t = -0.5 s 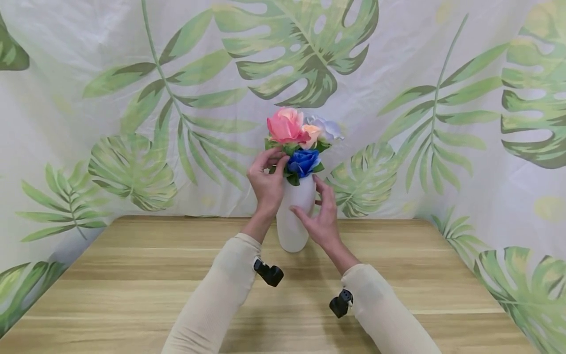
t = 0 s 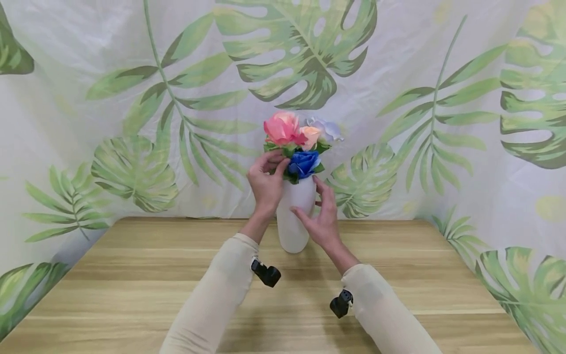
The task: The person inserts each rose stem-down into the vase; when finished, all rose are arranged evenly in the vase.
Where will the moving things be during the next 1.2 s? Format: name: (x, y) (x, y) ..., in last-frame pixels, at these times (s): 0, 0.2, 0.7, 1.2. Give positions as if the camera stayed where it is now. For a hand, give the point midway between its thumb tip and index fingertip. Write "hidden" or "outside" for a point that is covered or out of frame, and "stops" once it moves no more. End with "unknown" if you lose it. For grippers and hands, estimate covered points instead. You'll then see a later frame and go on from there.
pink rose: (283, 129) (279, 125) (284, 122) (296, 128)

